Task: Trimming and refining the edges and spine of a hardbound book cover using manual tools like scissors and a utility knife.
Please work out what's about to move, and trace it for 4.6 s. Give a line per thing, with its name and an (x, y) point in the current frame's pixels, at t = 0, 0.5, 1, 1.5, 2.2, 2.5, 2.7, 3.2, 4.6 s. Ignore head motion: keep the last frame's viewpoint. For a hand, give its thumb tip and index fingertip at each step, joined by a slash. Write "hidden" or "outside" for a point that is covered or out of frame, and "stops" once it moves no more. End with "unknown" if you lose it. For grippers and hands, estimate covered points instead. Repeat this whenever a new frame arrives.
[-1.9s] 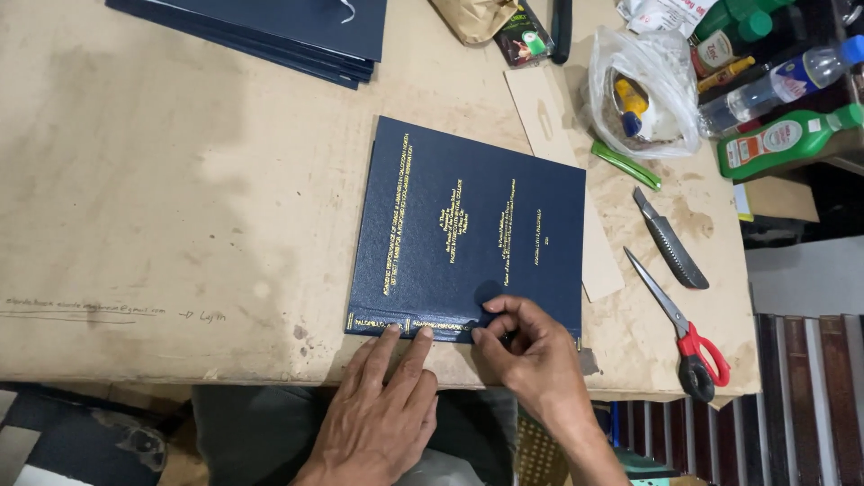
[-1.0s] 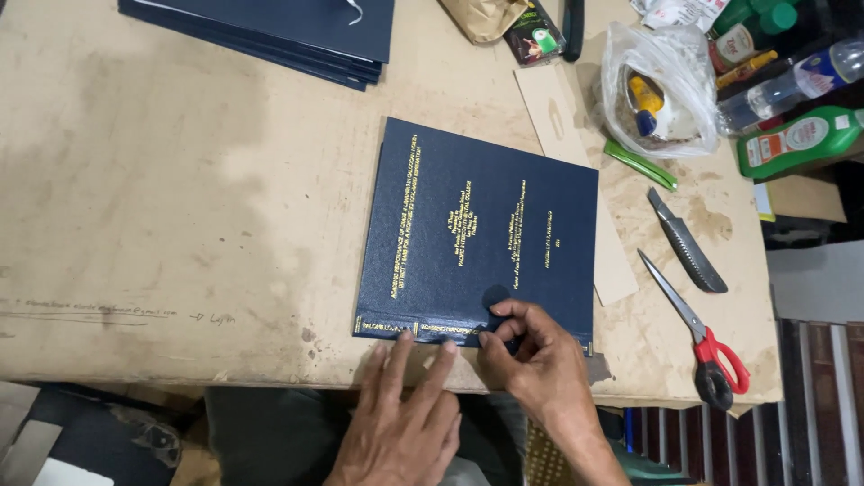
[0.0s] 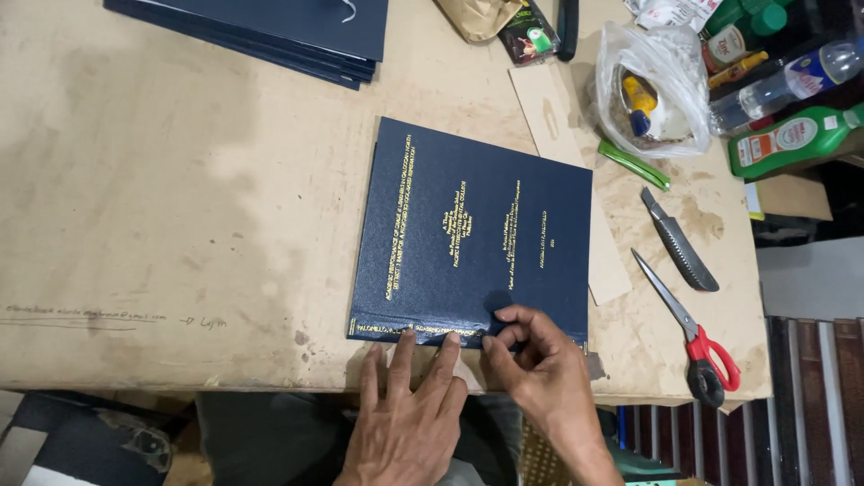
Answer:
left hand: (457, 402)/(449, 391) (458, 402)/(448, 393) (474, 410)/(466, 391) (433, 403)/(430, 393) (451, 392)/(442, 395) (449, 399)/(436, 399) (437, 400)/(426, 396) (436, 399)/(426, 400) (441, 401)/(426, 403)

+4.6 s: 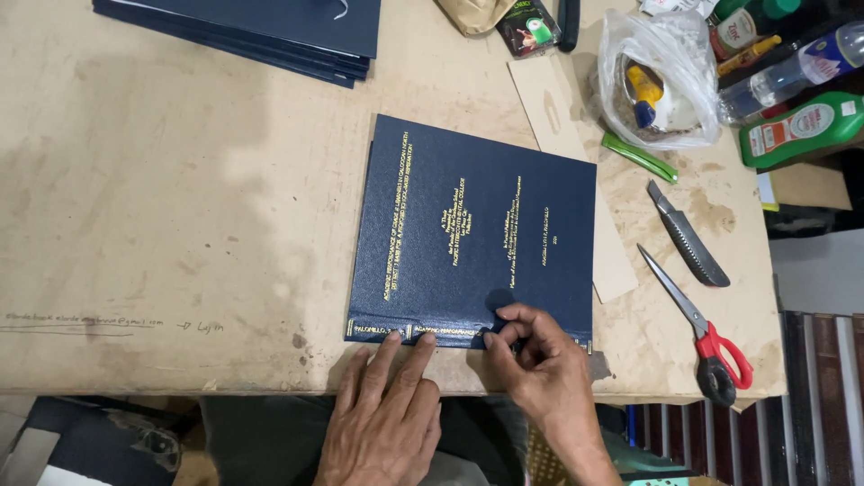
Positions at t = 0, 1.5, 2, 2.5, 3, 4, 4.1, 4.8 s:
left hand: (440, 403)/(425, 405) (453, 412)/(443, 395) (471, 401)/(475, 381) (468, 395)/(466, 388) (467, 396)/(463, 388) (472, 408)/(460, 394) (480, 419)/(472, 409) (463, 405)/(457, 395)
right hand: (490, 341)/(495, 316) (487, 338)/(495, 317) (491, 342)/(496, 313) (516, 342)/(512, 319) (522, 338)/(527, 315) stops

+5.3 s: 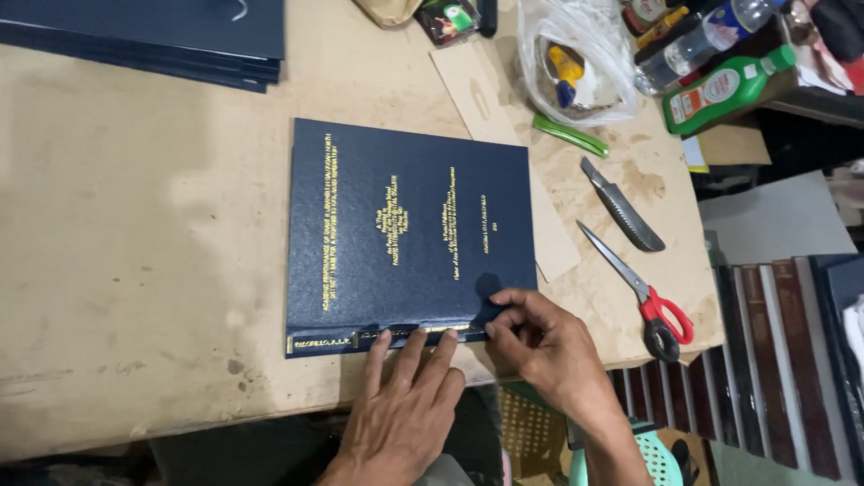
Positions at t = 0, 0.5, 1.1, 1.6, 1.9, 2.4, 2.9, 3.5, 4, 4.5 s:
narrow gold-lettered spine strip: (433, 329) (433, 329) (434, 329) (435, 329) (436, 328) (436, 328) (439, 332) (446, 333) (453, 336) (454, 337)
left hand: (449, 393)/(448, 386) (451, 391)/(448, 384) (454, 394)/(446, 389) (471, 390)/(470, 377) (473, 387)/(470, 373) (476, 385)/(475, 370) (488, 383)/(482, 373) (499, 389)/(490, 375) (508, 387)/(502, 376) (506, 391)/(506, 374)
right hand: (491, 325)/(487, 305) (493, 329)/(494, 306) (493, 331)/(494, 306) (505, 328)/(501, 300) (507, 326)/(505, 300) (508, 329)/(507, 302) (507, 329)/(507, 303) (556, 320)/(549, 306) (559, 323)/(551, 311) (695, 333)/(685, 319)

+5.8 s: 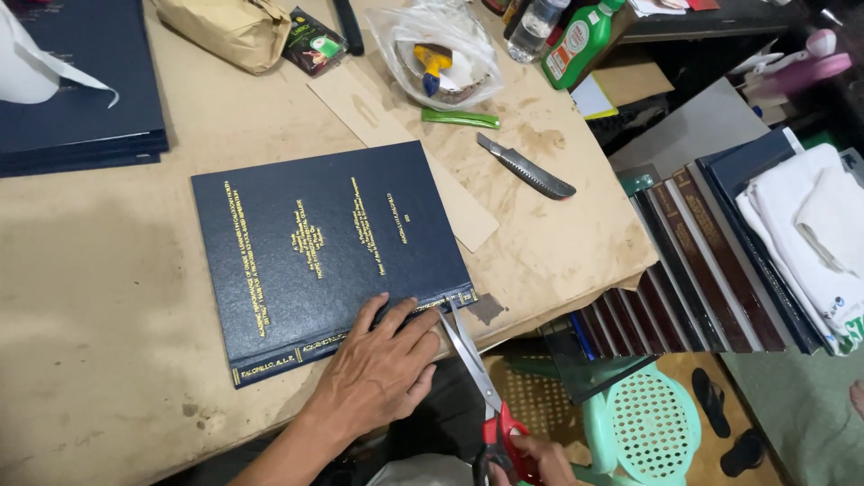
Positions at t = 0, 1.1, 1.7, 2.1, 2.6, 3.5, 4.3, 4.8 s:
scissors with red and black handles: (491, 402) (489, 401) (492, 400) (495, 399) (495, 400) (521, 381) (543, 246) (543, 246)
left hand: (432, 368)/(431, 343) (432, 368)/(434, 341) (431, 363)/(432, 342) (432, 361)/(431, 344) (433, 361)/(432, 345) (424, 364)/(428, 338) (355, 414)/(328, 415) (345, 399)/(309, 411)
right hand: (494, 458)/(508, 438) (484, 456)/(498, 435) (489, 454)/(503, 435) (490, 454)/(503, 430) (491, 455)/(504, 433) (516, 427)/(535, 408) (413, 408)/(407, 376) (400, 382)/(401, 326)

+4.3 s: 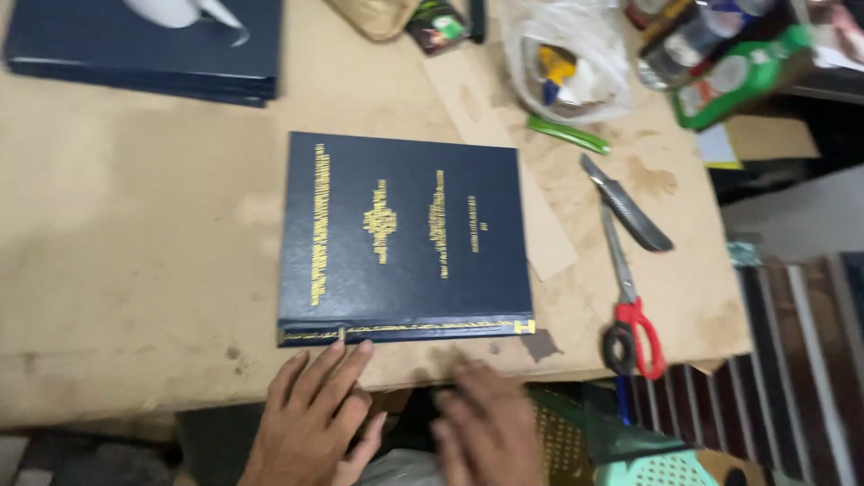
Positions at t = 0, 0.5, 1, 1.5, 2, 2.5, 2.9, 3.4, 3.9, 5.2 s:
narrow gold-lettered spine strip: (427, 327) (418, 325) (413, 323) (415, 323) (417, 322) (421, 326) (419, 328) (410, 332) (406, 333) (420, 324)
left hand: (383, 411)/(358, 404) (377, 392)/(340, 393) (392, 408)/(365, 398) (425, 412)/(411, 386) (424, 406)/(408, 388) (452, 397)/(446, 380) (421, 401)/(409, 384) (398, 403)/(389, 386) (364, 398)/(345, 394) (446, 402)/(433, 376)
right hand: (444, 427)/(446, 391) (434, 391)/(450, 334) (453, 387)/(458, 342) (440, 371)/(437, 332) (491, 361)/(490, 327) (493, 359)/(495, 326) (504, 357)/(520, 316) (435, 378)/(445, 333) (412, 363)/(411, 320) (510, 358)/(532, 314)

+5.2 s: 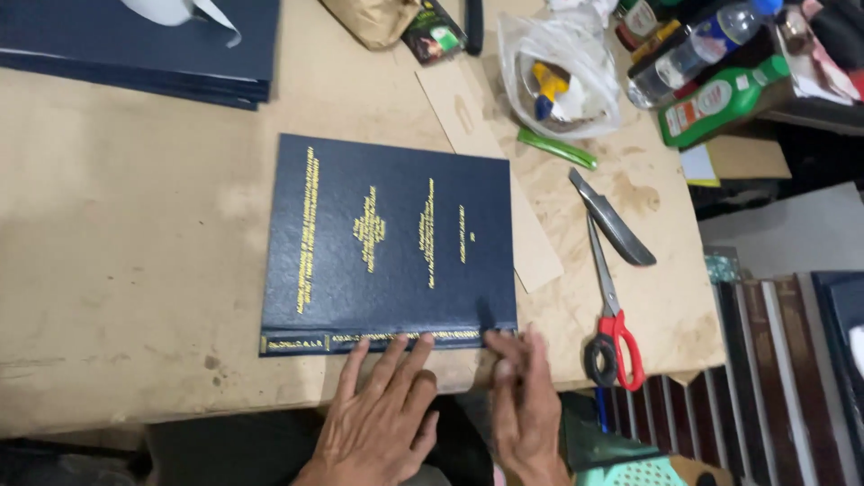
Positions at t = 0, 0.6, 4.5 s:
narrow gold-lettered spine strip: (413, 336) (411, 335) (370, 340)
left hand: (437, 415)/(424, 388) (452, 406)/(456, 382) outside
right hand: (502, 372)/(525, 328) (491, 369)/(499, 334) (561, 311)/(561, 290)

